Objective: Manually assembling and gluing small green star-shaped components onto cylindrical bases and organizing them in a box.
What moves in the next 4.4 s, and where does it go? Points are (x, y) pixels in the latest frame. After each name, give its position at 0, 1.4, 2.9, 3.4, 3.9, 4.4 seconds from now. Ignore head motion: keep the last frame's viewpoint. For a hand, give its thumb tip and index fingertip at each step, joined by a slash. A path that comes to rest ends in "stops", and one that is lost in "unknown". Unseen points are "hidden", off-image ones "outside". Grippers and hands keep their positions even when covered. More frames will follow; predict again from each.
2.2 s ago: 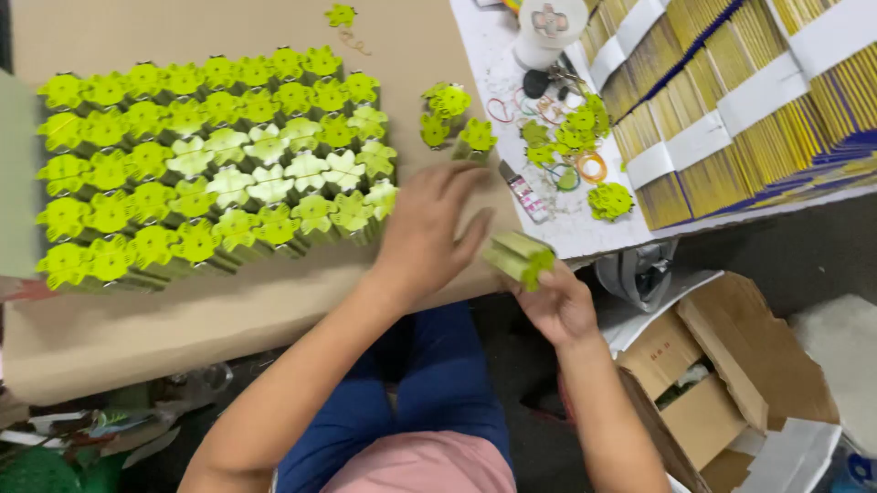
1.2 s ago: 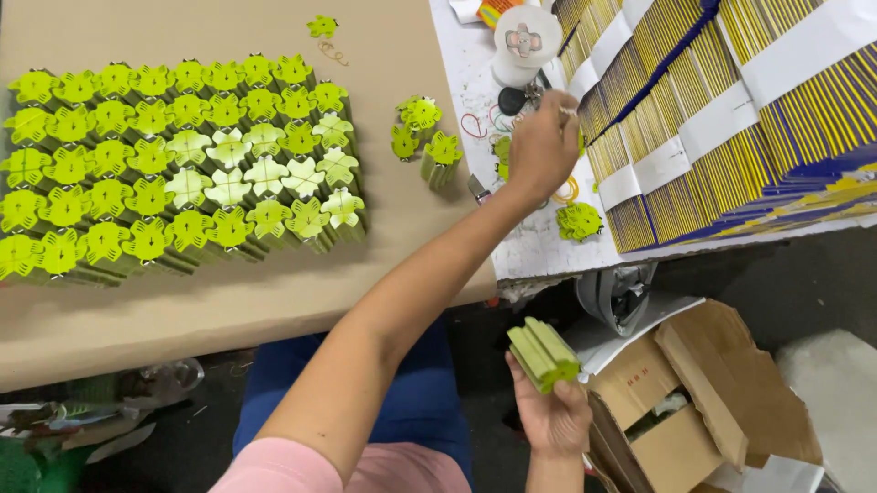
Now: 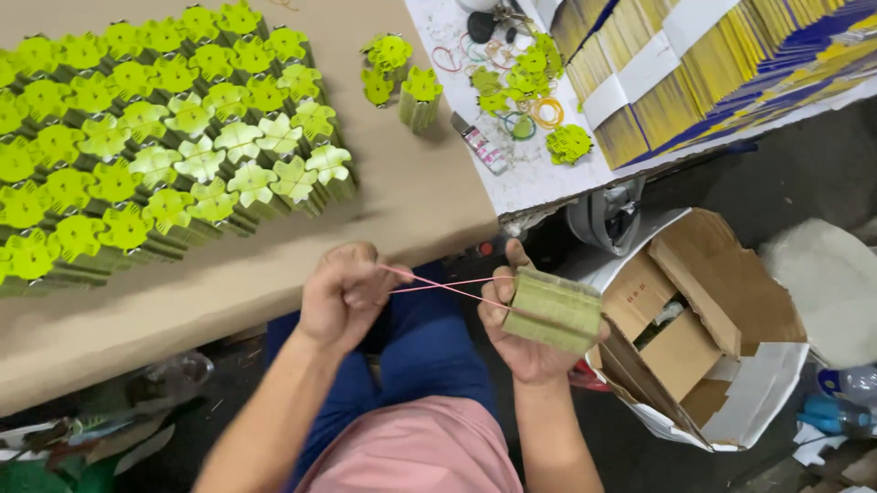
tall stack of green cutouts: (552, 312) (469, 296) outside outside outside outside
pink rubber band: (445, 286) (471, 295) hidden hidden hidden hidden
left hand: (361, 263)/(349, 287) (459, 333)/(470, 256) (303, 110)/(256, 59) (298, 105)/(255, 52) stops
right hand: (608, 321)/(508, 250) (471, 342)/(488, 256) outside outside/(313, 16) outside outside

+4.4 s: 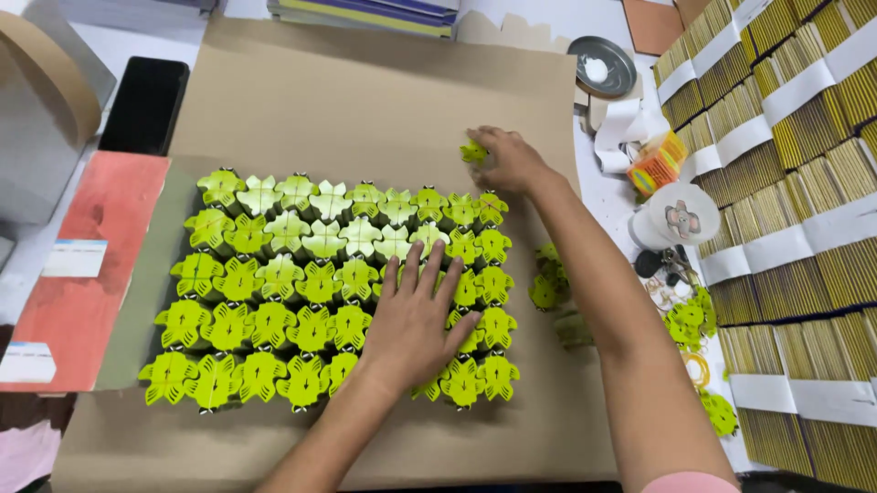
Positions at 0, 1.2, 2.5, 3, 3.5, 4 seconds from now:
single green cutout: (473, 152) (683, 301) hidden hidden hidden hidden
left hand: (475, 316)/(453, 258) (429, 287)/(423, 251) (450, 445)/(451, 431) (395, 203)/(387, 179) (436, 197)/(439, 177) (445, 207)/(451, 173)
right hand: (478, 176)/(470, 133) (694, 293)/(687, 280) (481, 191)/(474, 193) (536, 198)/(500, 182) (536, 211)/(496, 185) (522, 212)/(492, 190)

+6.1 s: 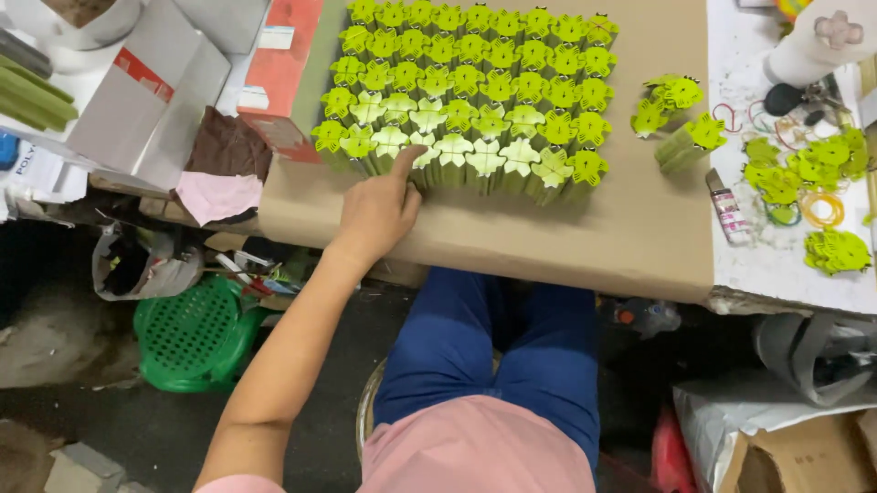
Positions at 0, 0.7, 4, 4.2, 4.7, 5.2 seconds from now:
tall stack of green cutouts: (691, 142) (691, 142) (691, 142) (691, 142) (697, 168) (739, 115)
left hand: (408, 193)/(411, 148) (477, 208)/(490, 166) (532, 362)/(539, 345) (527, 359)/(533, 343) (534, 353)/(539, 338) (536, 355)/(543, 342)

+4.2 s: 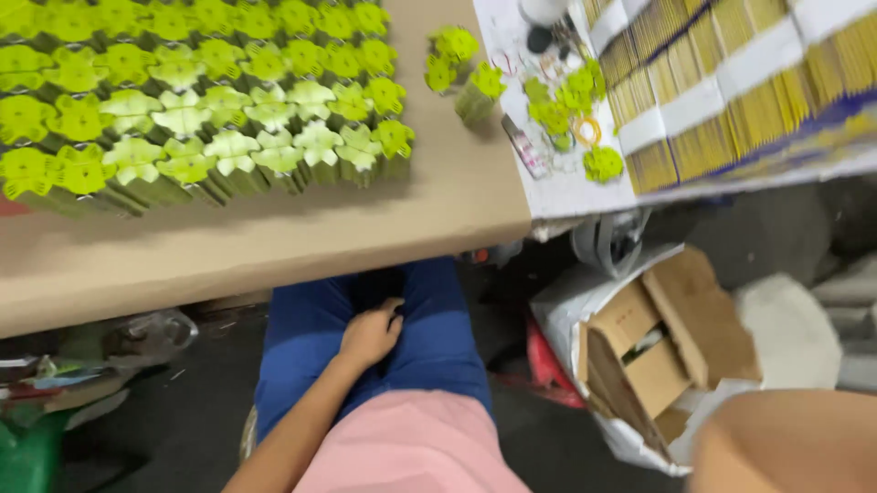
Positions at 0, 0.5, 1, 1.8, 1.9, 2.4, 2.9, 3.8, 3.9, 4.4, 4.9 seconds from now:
tall stack of green cutouts: (480, 92) (472, 79) (490, 16) outside outside (485, 18) stops
thin stack of green cutouts: (438, 73) (438, 73) (438, 73) (438, 73) (438, 73) (445, 86) (473, 153) (411, 227) (414, 254) (379, 264) (370, 267)
small bunch of loose green cutouts: (456, 42) (456, 42) (456, 42) (456, 42) (453, 15) (446, 34) (446, 34) (446, 34) (446, 34) (446, 34) (460, 29)
left hand: (400, 320)/(400, 301) (404, 310)/(404, 294) (407, 311)/(408, 295) (408, 313)/(409, 298) (408, 315)/(409, 300) (405, 319)/(405, 302) (416, 302)/(417, 276) (383, 234)/(409, 218) (379, 238)/(406, 216) (393, 247)/(405, 247) (381, 243)/(397, 249)
right hand: (781, 131)/(799, 84) (478, 104)/(496, 41) (513, 37)/outside (454, 2)/outside (465, 20)/(464, 13) (457, 104)/(463, 93) (489, 163)/(485, 163) (435, 227)/(433, 217) (433, 241)/(430, 232) (464, 46)/(465, 18) (477, 52)/(472, 27)

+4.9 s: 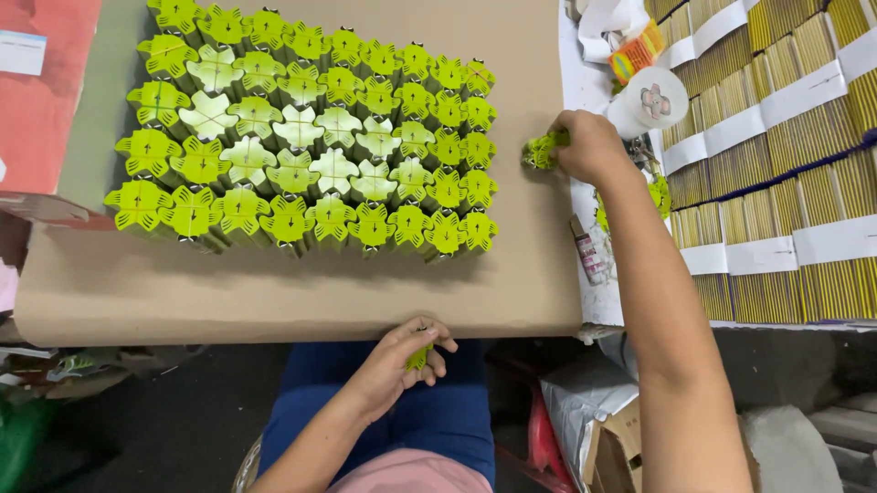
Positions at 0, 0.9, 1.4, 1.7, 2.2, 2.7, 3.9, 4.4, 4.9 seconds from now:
thin stack of green cutouts: (418, 353) (430, 334) (443, 359) (443, 375) (447, 384) (438, 381) (484, 383) (470, 354) (479, 368)
medium stack of green cutouts: (539, 156) (539, 156) (539, 156) (539, 156) (539, 156) (539, 156) (540, 338) (528, 375) (584, 395)
small bunch of loose green cutouts: (551, 142) (582, 234) (498, 362) (481, 398) (498, 396) hidden hidden hidden hidden
left hand: (432, 330)/(445, 337) (418, 305)/(451, 309) (423, 321)/(470, 326) (432, 335)/(471, 345) (436, 344)/(470, 361) (426, 338)/(454, 362) (509, 349)/(516, 337) (483, 331)/(478, 325) (499, 340)/(489, 339)
right hand: (556, 159)/(556, 135) (593, 235)/(596, 217) (515, 356)/(518, 334) (505, 376)/(504, 357) (504, 386)/(484, 360) (498, 290)/(506, 265) (518, 346)/(559, 329) (505, 381)/(545, 368) (587, 406)/(593, 366)

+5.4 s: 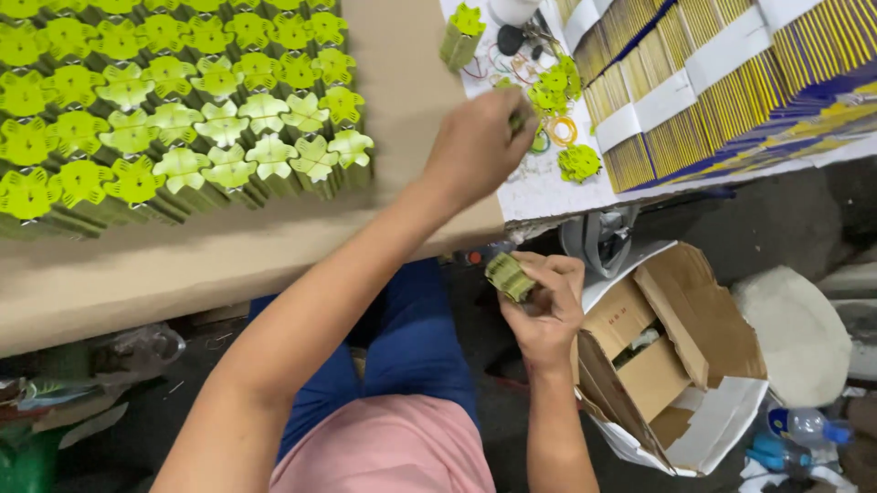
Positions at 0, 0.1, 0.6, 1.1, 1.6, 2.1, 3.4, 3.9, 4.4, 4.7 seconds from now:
thin stack of green cutouts: (518, 119) (536, 101) (428, 241) (338, 243) (317, 257) (329, 270) (317, 273) (355, 309) (347, 319) (341, 326)
medium stack of green cutouts: (510, 277) (517, 274) (484, 227) (354, 218) (311, 222) (326, 237) (375, 251) (343, 336) (316, 348) (325, 341)
single green cutout: hidden hidden hidden (427, 192) (408, 183) stops
left hand: (533, 129)/(520, 105) (555, 116)/(544, 64) (471, 265)/(474, 225) (367, 225)/(371, 215) (346, 237)/(340, 221) (362, 251)/(336, 227) (285, 244)/(341, 245) (351, 265)/(387, 269) (340, 282)/(380, 287) (331, 292)/(353, 298)
right hand: (500, 289)/(525, 267) (503, 292)/(529, 267) (496, 251)/(513, 210) (432, 198)/(437, 190) (389, 220)/(390, 208) (392, 229)/(399, 223) (406, 257)/(404, 219) (391, 327)/(349, 280) (367, 340)/(340, 300) (355, 366)/(359, 319)

